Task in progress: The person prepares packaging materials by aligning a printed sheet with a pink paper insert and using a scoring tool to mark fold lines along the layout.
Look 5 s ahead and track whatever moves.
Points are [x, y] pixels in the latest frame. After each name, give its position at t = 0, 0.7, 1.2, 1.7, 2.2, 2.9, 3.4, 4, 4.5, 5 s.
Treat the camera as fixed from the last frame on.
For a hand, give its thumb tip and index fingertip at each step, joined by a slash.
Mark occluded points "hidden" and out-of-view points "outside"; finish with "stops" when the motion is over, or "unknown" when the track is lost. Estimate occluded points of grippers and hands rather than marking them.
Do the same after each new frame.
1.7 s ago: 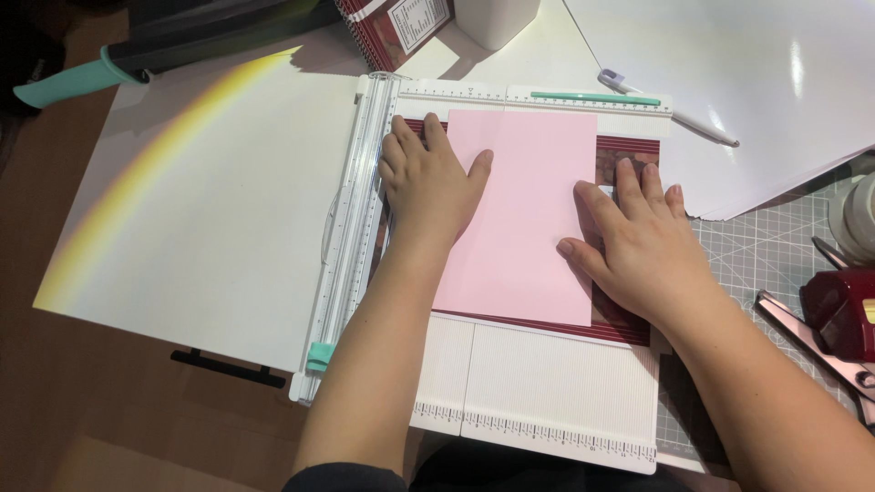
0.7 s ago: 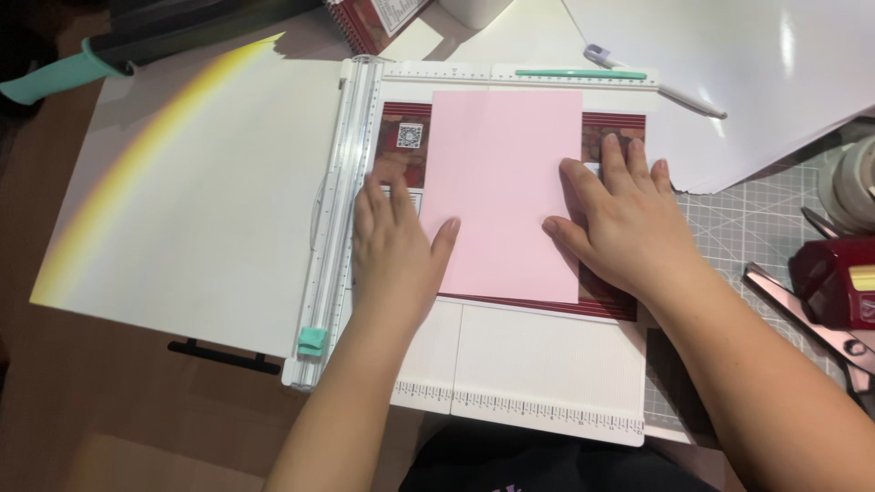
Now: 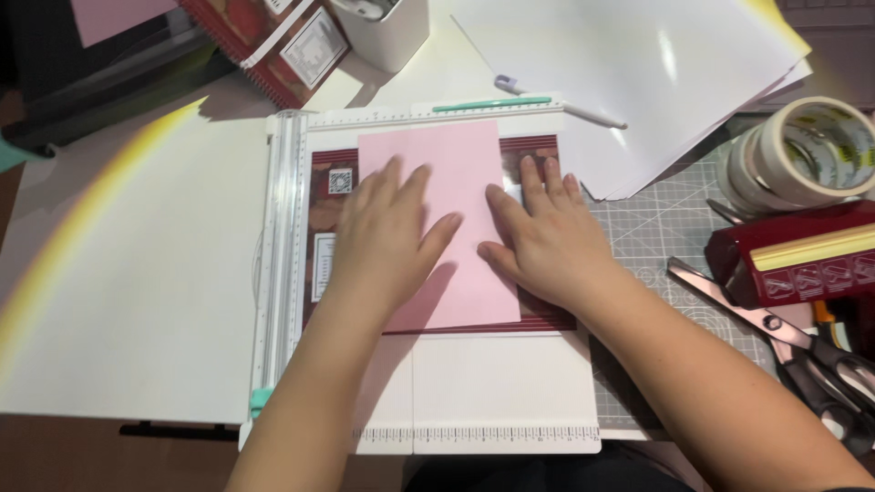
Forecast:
left hand: [452, 217]/[421, 169] [479, 176]/[463, 133] [478, 176]/[462, 136] [478, 177]/[462, 137] [479, 180]/[475, 139] [475, 183]/[481, 143] [476, 186]/[482, 144] stops
right hand: [480, 246]/[493, 188] [490, 245]/[482, 209] [486, 247]/[482, 209] [487, 249]/[482, 210] [484, 251]/[481, 213] [489, 284]/[482, 216] [489, 295]/[482, 220] [491, 299]/[483, 222] stops

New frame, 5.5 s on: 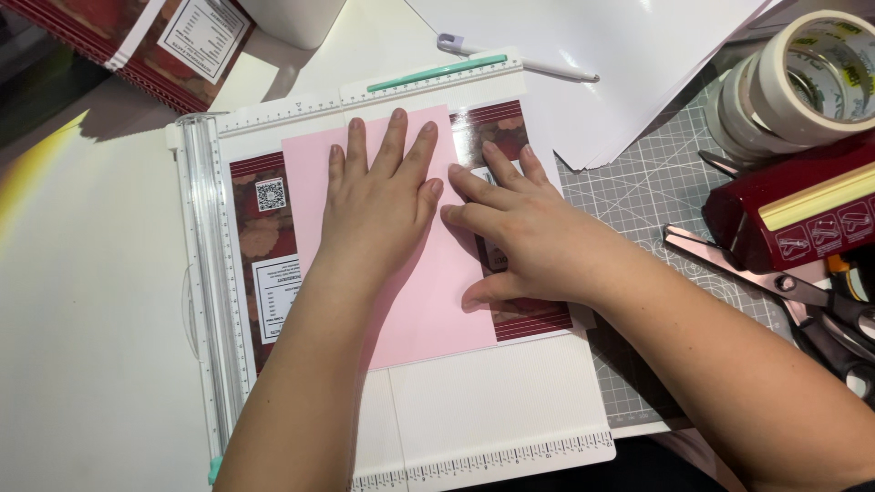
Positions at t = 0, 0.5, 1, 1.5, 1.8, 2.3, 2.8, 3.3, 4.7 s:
white scoring stylus with lilac end: [521, 63] [521, 63] [521, 63] [521, 61] [526, 54] [596, 46] [530, 93] [536, 123] [549, 152]
right hand: [469, 306]/[447, 214] [468, 306]/[448, 216] [536, 96]/[533, 86] [567, 60]/[577, 76] [568, 51]/[582, 60] [508, 75]/[521, 64] [460, 109]/[463, 108] [463, 130]/[471, 137] [467, 160]/[466, 143]

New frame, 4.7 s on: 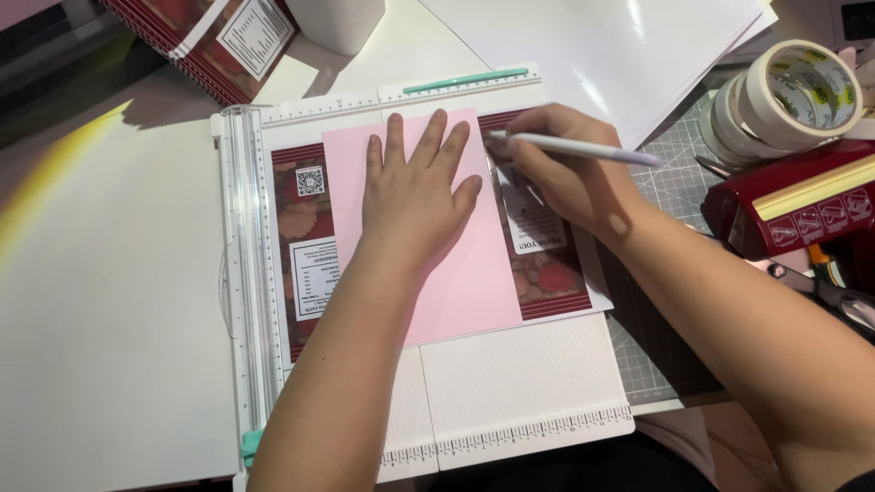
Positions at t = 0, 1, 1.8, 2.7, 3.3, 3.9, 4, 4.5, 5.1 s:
pink paper sheet: [421, 227] [420, 228] [421, 224] [411, 222] [419, 225] [420, 221] [419, 219] [462, 246] [519, 279]
red printed wrapper sheet: [431, 228] [429, 230] [430, 227] [423, 227] [427, 228] [432, 222] [432, 221] [478, 253] [531, 304]
white scoring stylus with lilac end: [574, 148] [545, 125] [668, 402] [527, 329] [607, 233] [619, 210] [628, 204] [737, 94] [675, 205]
left hand: [477, 176]/[463, 127] [475, 176]/[459, 123] [479, 173]/[463, 120] [466, 194]/[451, 150] [507, 324]/[439, 245] [553, 339]/[473, 225] [544, 328]/[471, 224] [473, 357]/[499, 282] [457, 354]/[465, 355]
right hand: [504, 151]/[501, 138] [493, 122]/[492, 126] [569, 369]/[559, 355] [500, 303]/[489, 291] [555, 231]/[568, 190] [592, 228]/[624, 182] [603, 225]/[630, 180] [667, 120]/[671, 147] [614, 236]/[644, 205]

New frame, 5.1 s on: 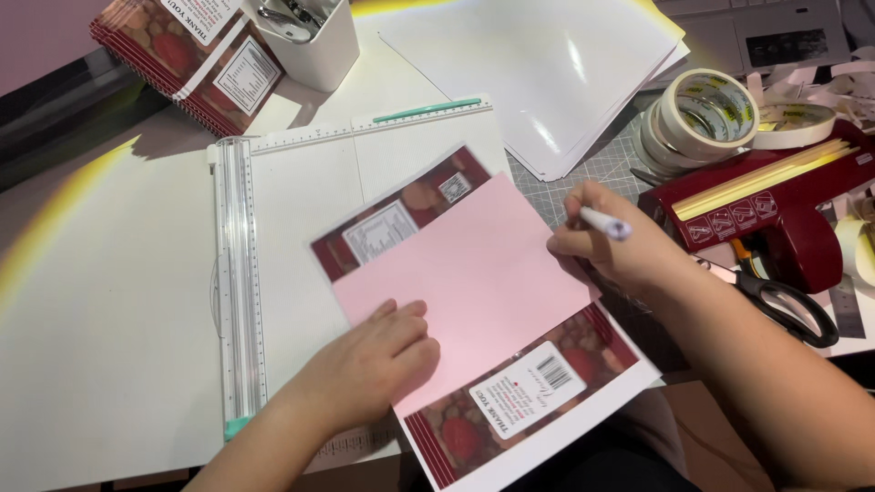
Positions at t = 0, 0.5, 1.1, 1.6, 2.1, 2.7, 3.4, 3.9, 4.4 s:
pink paper sheet: [468, 287] [467, 281] [484, 284] [472, 276] [415, 258] [413, 257] [415, 259] [408, 256] [408, 257]
red printed wrapper sheet: [479, 309] [474, 301] [482, 295] [458, 289] [403, 253] [406, 254] [410, 256] [402, 254] [401, 255]
white scoring stylus with lilac end: [596, 219] [612, 285] [621, 307] [602, 345] [556, 351] [470, 275] [547, 196] [531, 174] [459, 244]
left hand: [414, 356]/[421, 356] [381, 343]/[417, 321] [397, 317]/[341, 240] [365, 266]/[371, 240] [379, 167]/[436, 148] [403, 199]/[403, 164] [424, 241]/[402, 192] [415, 241]/[387, 195] [405, 244]/[379, 196]
right hand: [551, 247]/[573, 219] [572, 282]/[597, 262] [565, 290]/[600, 274] [553, 326]/[586, 321] [508, 343]/[519, 321] [435, 293]/[439, 246] [524, 197]/[542, 176] [509, 177]/[521, 157] [431, 257]/[430, 217]

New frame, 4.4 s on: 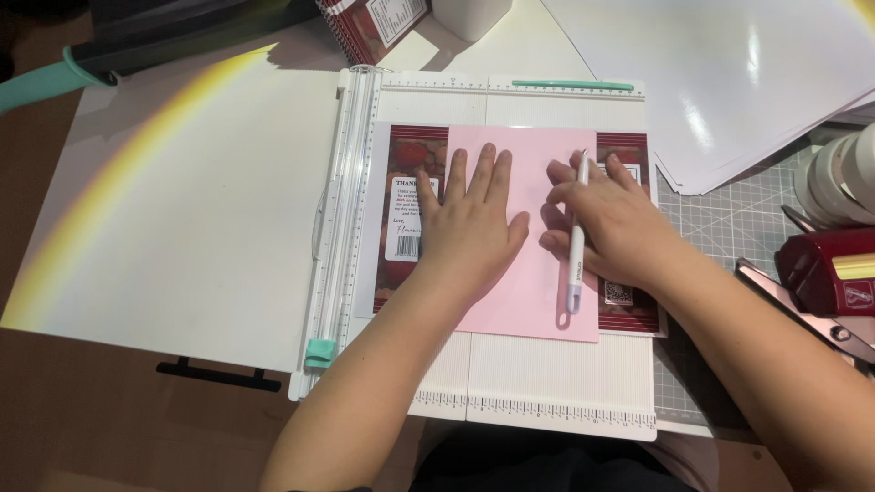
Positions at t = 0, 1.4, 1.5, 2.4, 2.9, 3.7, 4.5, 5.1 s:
left hand: [524, 216]/[507, 159] [498, 185]/[434, 136] [496, 174]/[431, 131] [480, 140]/[411, 109] [483, 276]/[416, 225] [479, 284]/[416, 231] [476, 162]/[420, 126] [472, 149]/[417, 117]
right hand: [544, 236]/[555, 194] [540, 244]/[548, 204] [540, 245]/[548, 205] [547, 245]/[560, 223] [545, 248]/[556, 229] [544, 250]/[555, 227] [540, 245]/[548, 207] [539, 242]/[548, 204]

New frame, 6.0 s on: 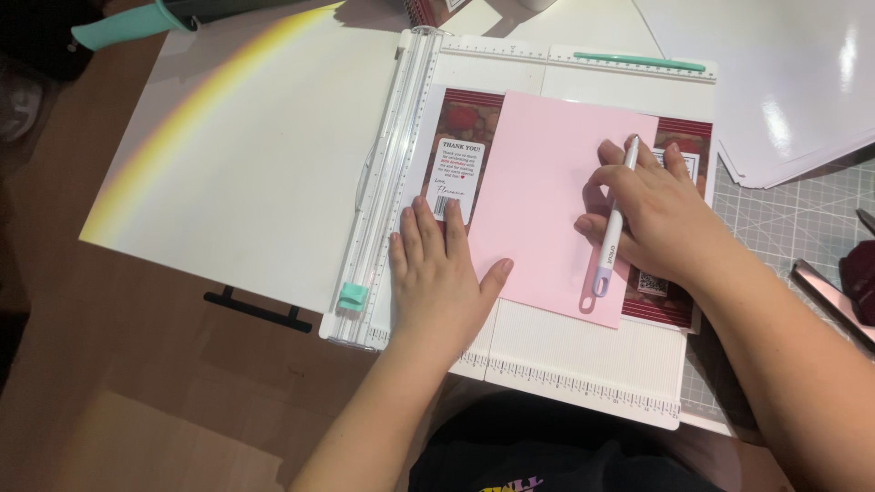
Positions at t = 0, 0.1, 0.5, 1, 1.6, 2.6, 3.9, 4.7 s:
white scoring stylus with lilac end: [618, 216] [617, 217] [615, 217] [635, 207] [628, 219] [637, 220] stops
left hand: [506, 259]/[447, 201] [506, 258]/[449, 199] [569, 192]/[549, 136] [597, 173]/[576, 122] [585, 169]/[562, 117] [583, 167]/[559, 116] [618, 152]/[630, 120] [617, 152]/[629, 119]
right hand: [584, 227]/[600, 207] [584, 225]/[600, 206] [578, 223]/[591, 181] [619, 194]/[632, 171] [604, 209]/[624, 183] [606, 206]/[635, 196] [604, 210]/[635, 192] [600, 211]/[627, 177]

